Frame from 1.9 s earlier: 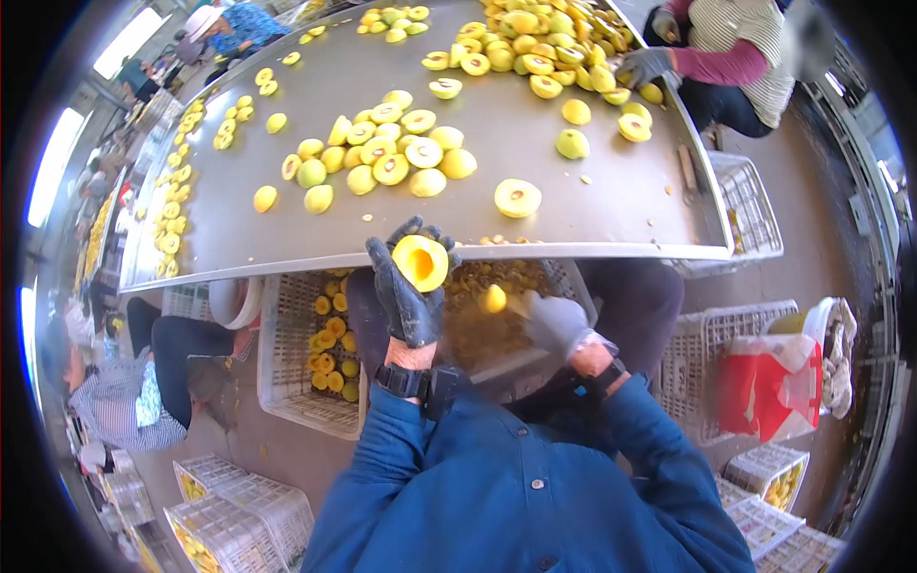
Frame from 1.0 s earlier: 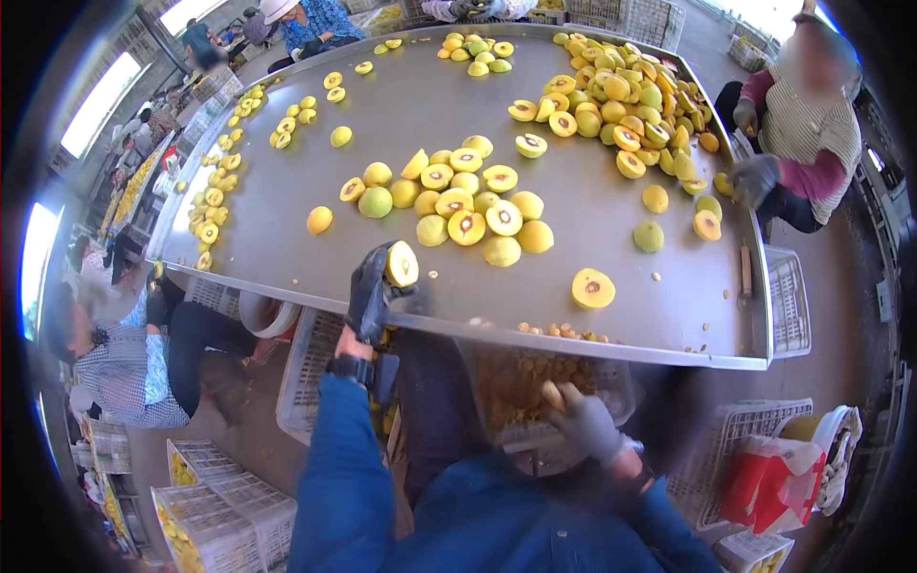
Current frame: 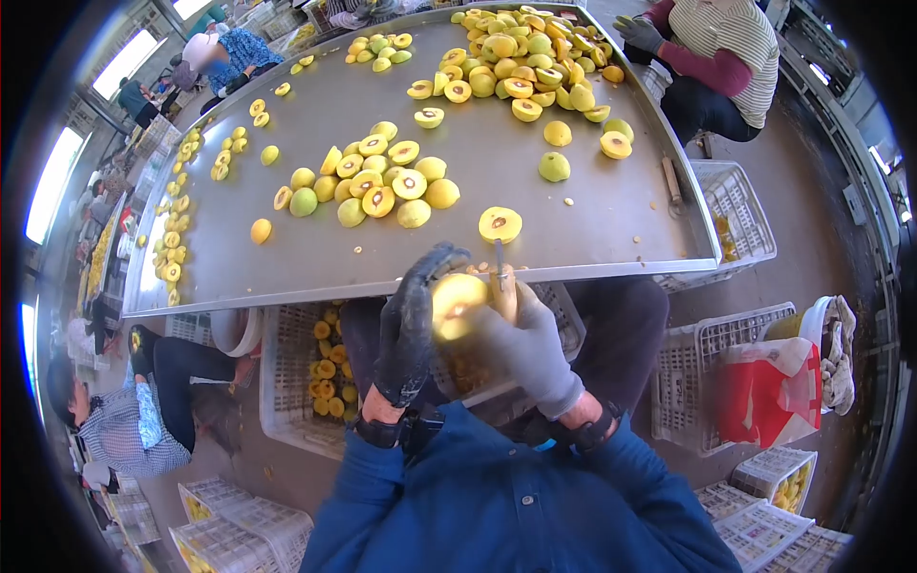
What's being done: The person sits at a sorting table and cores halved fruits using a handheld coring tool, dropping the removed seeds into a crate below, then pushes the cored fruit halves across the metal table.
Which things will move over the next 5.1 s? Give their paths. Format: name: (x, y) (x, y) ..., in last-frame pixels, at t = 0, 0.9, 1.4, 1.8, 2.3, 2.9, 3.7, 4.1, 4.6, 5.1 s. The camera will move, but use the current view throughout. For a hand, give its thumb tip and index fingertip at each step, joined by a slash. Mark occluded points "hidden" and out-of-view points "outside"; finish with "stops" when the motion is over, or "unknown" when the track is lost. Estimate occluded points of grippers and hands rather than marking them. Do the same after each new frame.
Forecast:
wooden-handled coring tool: (502, 284) (459, 335) (477, 321) (473, 347) (480, 348) (517, 327) (507, 356) (439, 303) (453, 313) (463, 319)
yellow peach half: (457, 305) (432, 314) (465, 297) (473, 317) (479, 319) (397, 308) hidden hidden hidden hidden
yellow peach half: (351, 212) (351, 212) (351, 212) (351, 212) (351, 212) (351, 212) (353, 210) (384, 280) (433, 296) (444, 295)
peach pit: (456, 309) (439, 317) (470, 301) (466, 328) (483, 322) (495, 318) hidden hidden hidden hidden
left hand: (424, 285)/(450, 260) (395, 298)/(436, 282) (449, 286)/(464, 268) (445, 275)/(482, 293) (440, 272)/(480, 295) (358, 296)/(389, 280) (364, 220)/(348, 196) (350, 262)/(381, 249) (395, 278)/(435, 271) (431, 276)/(445, 270)
right hand: (472, 310)/(479, 289) (450, 358)/(470, 347) (471, 354)/(469, 342) (467, 373)/(466, 366) (481, 370)/(477, 360) (507, 336)/(511, 327) (500, 367)/(512, 355) (439, 322)/(454, 305) (453, 339)/(470, 326) (463, 348)/(468, 333)

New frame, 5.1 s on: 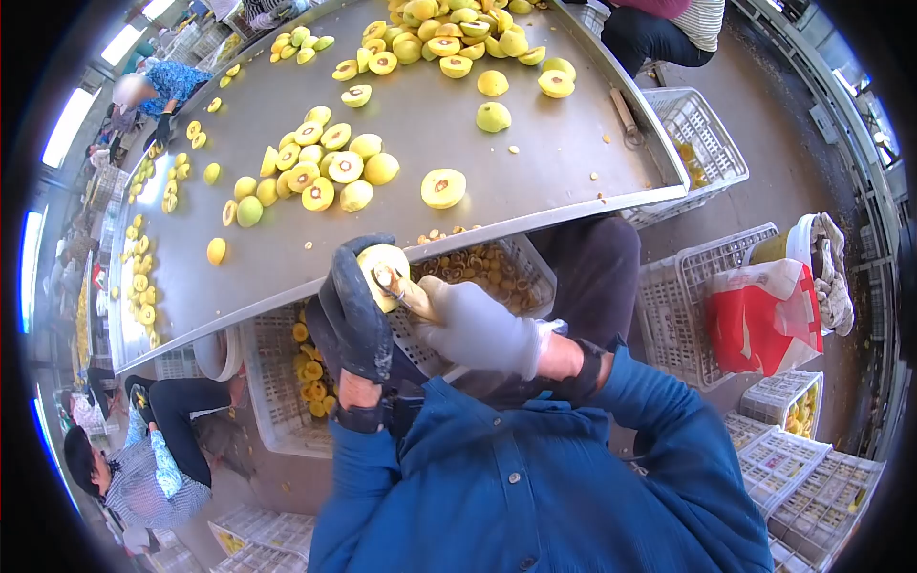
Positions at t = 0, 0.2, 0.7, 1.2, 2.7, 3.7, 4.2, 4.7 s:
wooden-handled coring tool: (411, 295) (424, 298) (417, 325) (409, 324) (471, 319) (408, 299) (407, 321) (409, 317)
yellow peach half: (383, 275) (402, 280) (396, 306) (394, 300) hidden hidden hidden hidden
yellow peach half: (318, 193) (318, 193) (318, 193) (318, 193) (318, 193) (347, 301) (368, 315) (391, 279)
peach pit: hidden hidden hidden hidden hidden (352, 300) (376, 312) (386, 311)
left hand: (363, 258)/(380, 248) (365, 241)/(402, 246) (335, 265)/(387, 251) (334, 262)/(386, 250) (304, 223)/(281, 210) (330, 287)/(346, 260) (314, 298)/(368, 275) (363, 269)/(396, 256)
right hand: (416, 327)/(421, 309) (425, 330)/(424, 318) (419, 355)/(420, 351) (414, 350)/(416, 340) (463, 330)/(477, 317) (407, 321)/(415, 298) (417, 341)/(428, 329) (412, 356)/(411, 372)

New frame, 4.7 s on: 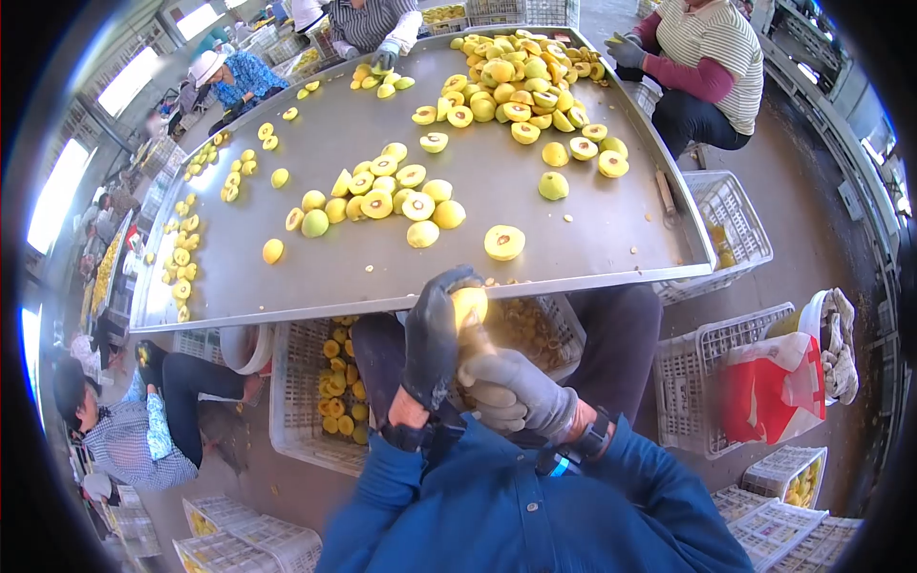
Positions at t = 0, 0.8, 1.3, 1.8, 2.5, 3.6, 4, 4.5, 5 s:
wooden-handled coring tool: (476, 341) (472, 352) (467, 351) (525, 333) (571, 332) (464, 331) (465, 341) (494, 321) (480, 333)
yellow peach half: (467, 307) (458, 316) (459, 316) (318, 366) hidden hidden hidden hidden hidden
yellow peach half: (423, 233) (423, 233) (423, 233) (423, 233) (428, 230) (441, 303) (446, 305) (480, 297) (461, 304)
peach pit: hidden hidden hidden hidden hidden (441, 310) (445, 313) (487, 298) (464, 308)
left hand: (446, 293)/(472, 290) (415, 296)/(463, 291) (418, 290)/(467, 295) (298, 361)/(312, 346) (436, 239)/(424, 217) (413, 283)/(443, 271) (410, 282)/(454, 278) (469, 285)/(479, 264) (430, 288)/(464, 276)
right hand: (472, 373)/(467, 387) (469, 369)/(473, 359) (468, 378)/(472, 393) (518, 335)/(531, 322) (558, 342)/(568, 339) (465, 348)/(481, 343) (459, 377)/(459, 371) (488, 355)/(496, 342) (478, 366)/(487, 352)

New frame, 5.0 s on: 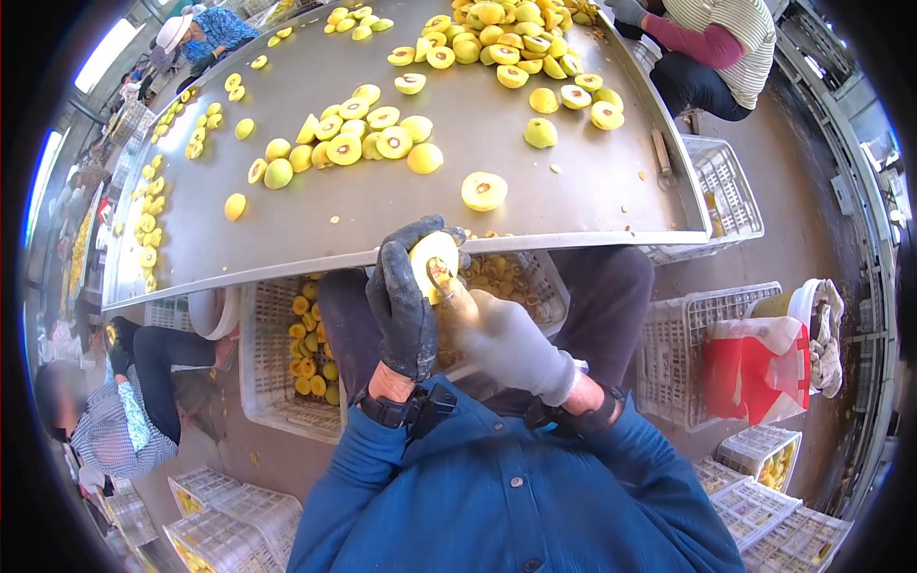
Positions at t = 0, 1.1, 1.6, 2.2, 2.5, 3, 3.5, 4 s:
wooden-handled coring tool: (456, 297) (473, 313) (467, 310) (468, 317) (472, 333) (490, 312) (511, 287) (519, 292)
yellow peach half: (433, 264) (463, 272) (454, 269) (463, 286) (463, 301) (416, 263) hidden hidden
peach pit: (437, 269) hidden hidden (459, 295) (454, 301) (446, 309) hidden hidden
left hand: (395, 245)/(437, 230) (453, 250)/(467, 244) (424, 259)/(456, 239) (420, 242)/(477, 256) (422, 258)/(482, 283) (366, 232)/(423, 222) (341, 219)/(329, 199) (428, 159)/(428, 152)
right hand: (453, 336)/(463, 318) (468, 338)/(461, 328) (454, 333)/(452, 347) (459, 343)/(456, 341) (466, 363)/(463, 372) (483, 343)/(480, 354) (505, 302)/(516, 286) (511, 308)/(519, 282)

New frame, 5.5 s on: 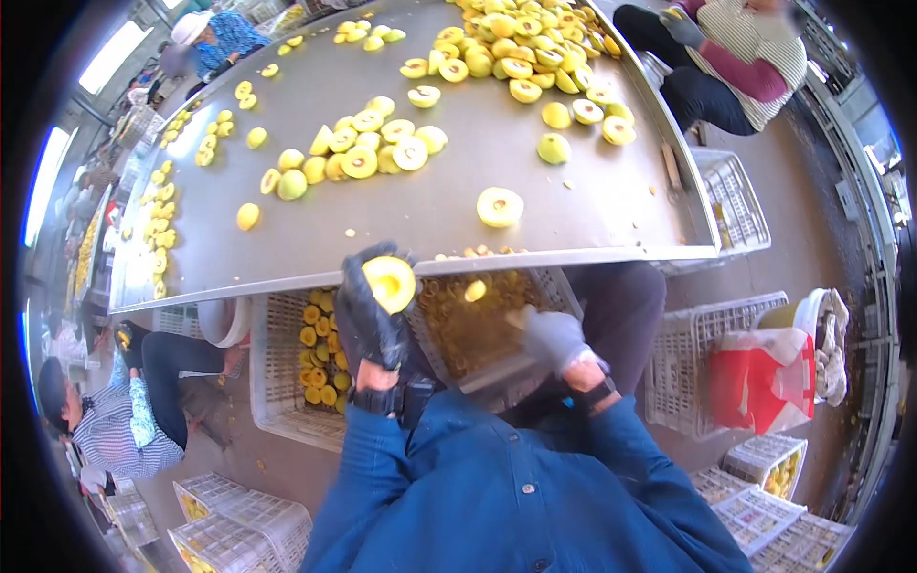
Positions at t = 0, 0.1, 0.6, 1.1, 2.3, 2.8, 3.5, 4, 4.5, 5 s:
wooden-handled coring tool: (517, 321) (524, 314) (513, 331) (497, 220) (468, 317) (461, 349) (507, 321) (514, 328) (474, 275) (478, 294)
yellow peach half: (387, 284) (335, 305) hidden hidden hidden hidden hidden hidden hidden hidden
yellow peach half: (410, 152) (410, 152) (411, 152) (451, 229) (452, 279) (452, 297) hidden hidden hidden hidden
yellow peach half: (388, 159) (388, 159) (388, 159) (388, 159) (388, 159) (388, 159) (388, 159) (400, 163) (449, 252) (476, 270)
peach pit: hidden hidden hidden hidden (454, 292) (444, 316) hidden hidden hidden hidden
left hand: (354, 259)/(387, 251) (304, 289)/(329, 276) (408, 150)/(400, 122) (458, 225)/(446, 184) (424, 258)/(442, 222) (417, 259)/(473, 249) (335, 255)/(321, 235) (418, 166)/(393, 148) (446, 233)/(454, 219) (450, 242)/(480, 245)
right hand: (514, 330)/(524, 321) (519, 324)/(533, 319) (511, 343)/(523, 335) (475, 234)/(478, 227) (458, 352)/(453, 352) (459, 381)/(451, 387) (501, 329)/(516, 328) (508, 342)/(515, 339) (478, 298)/(492, 288) (494, 322)/(481, 288)

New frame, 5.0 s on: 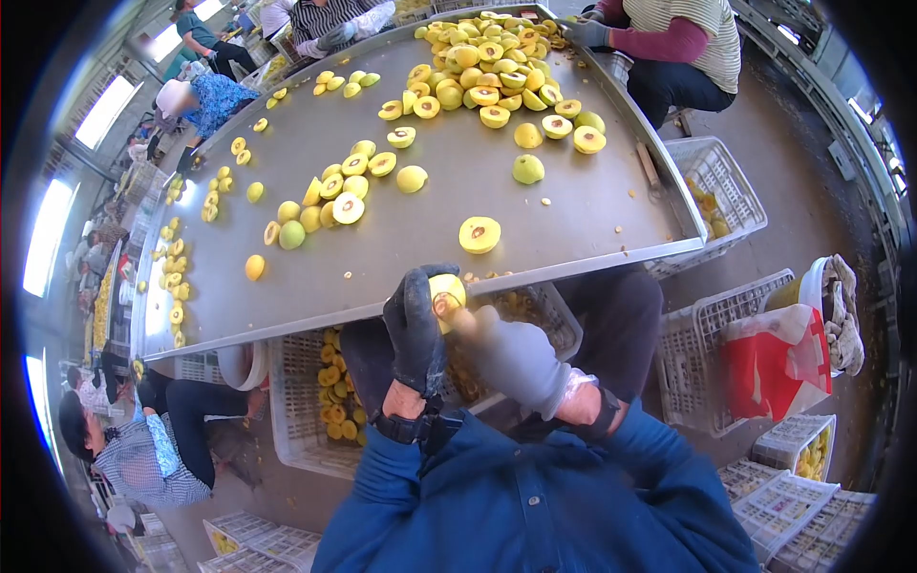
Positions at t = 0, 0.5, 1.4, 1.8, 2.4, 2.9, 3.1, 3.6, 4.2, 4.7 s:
wooden-handled coring tool: (460, 319) (454, 351) (513, 346) (508, 345) (454, 312) (471, 343) (481, 340) (473, 352) (468, 357) (527, 326)
yellow peach half: (446, 298) (449, 317) hidden hidden hidden hidden hidden hidden hidden hidden
yellow peach half: (411, 179) (411, 179) (411, 179) (413, 184) (430, 302) (449, 329) (457, 320) (463, 324) (453, 317) (339, 334)
peach pit: hidden hidden hidden hidden (434, 294) (456, 332) (461, 321) (460, 336) (448, 333) hidden
left hand: (417, 276)/(449, 274) (413, 285)/(467, 297) (397, 217)/(381, 191) (421, 182)/(417, 168) (384, 276)/(433, 268) (424, 306)/(455, 299) (429, 287)/(467, 287) (448, 311)/(472, 298) (406, 290)/(456, 285) (322, 323)/(323, 314)
right hand: (478, 344)/(461, 314) (458, 384)/(455, 398) (509, 355)/(517, 345) (507, 353)/(518, 346) (454, 340)/(468, 318) (475, 372)/(480, 350) (471, 368)/(467, 363) (473, 375)/(478, 362) (469, 390)/(473, 399) (522, 337)/(537, 332)

